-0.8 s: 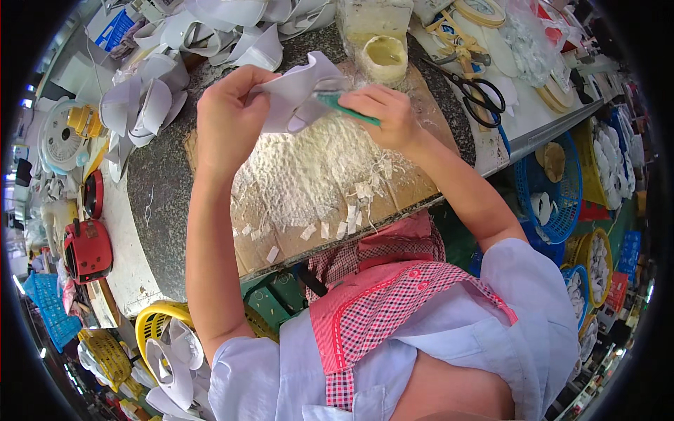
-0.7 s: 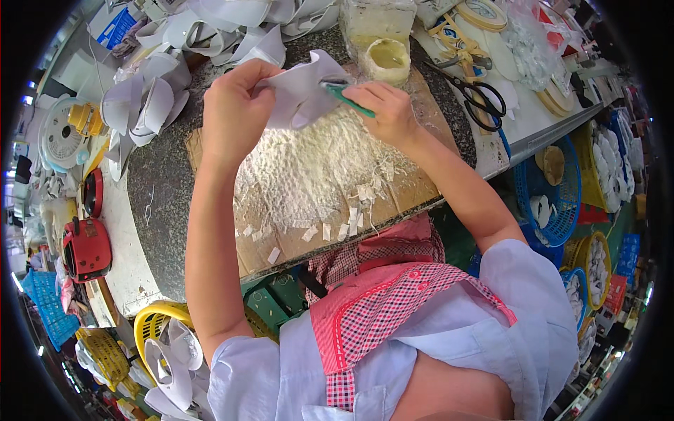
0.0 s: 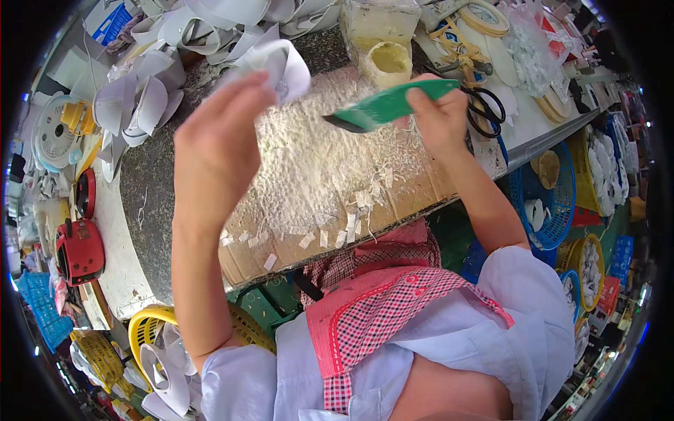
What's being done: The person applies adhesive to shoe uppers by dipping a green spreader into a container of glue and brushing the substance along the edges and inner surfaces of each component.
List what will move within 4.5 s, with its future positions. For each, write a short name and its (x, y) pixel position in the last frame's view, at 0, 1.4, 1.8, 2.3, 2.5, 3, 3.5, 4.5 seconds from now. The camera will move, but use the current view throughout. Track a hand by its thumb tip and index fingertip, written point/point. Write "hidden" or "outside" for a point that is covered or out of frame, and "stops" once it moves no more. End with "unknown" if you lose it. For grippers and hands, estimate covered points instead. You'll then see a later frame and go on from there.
white shoe upper: (276, 72) (290, 124) (276, 138) (273, 139) (272, 145) (275, 141) (276, 139) (116, 408)
green glue spreader: (390, 105) (326, 117) (293, 120) (278, 155) (303, 160) (283, 159) (337, 109) (392, 111)
left hand: (254, 113)/(264, 98) (273, 172)/(282, 153) (275, 196)/(278, 179) (275, 202)/(275, 186) (273, 209)/(271, 192) (270, 204)/(271, 189) (264, 198)/(267, 188) outside
right hand: (407, 94)/(398, 90) (328, 98)/(323, 96) (296, 123)/(281, 116) (288, 155)/(276, 157) (306, 153)/(293, 157) (295, 159)/(283, 158) (348, 120)/(338, 118) (418, 100)/(406, 99)

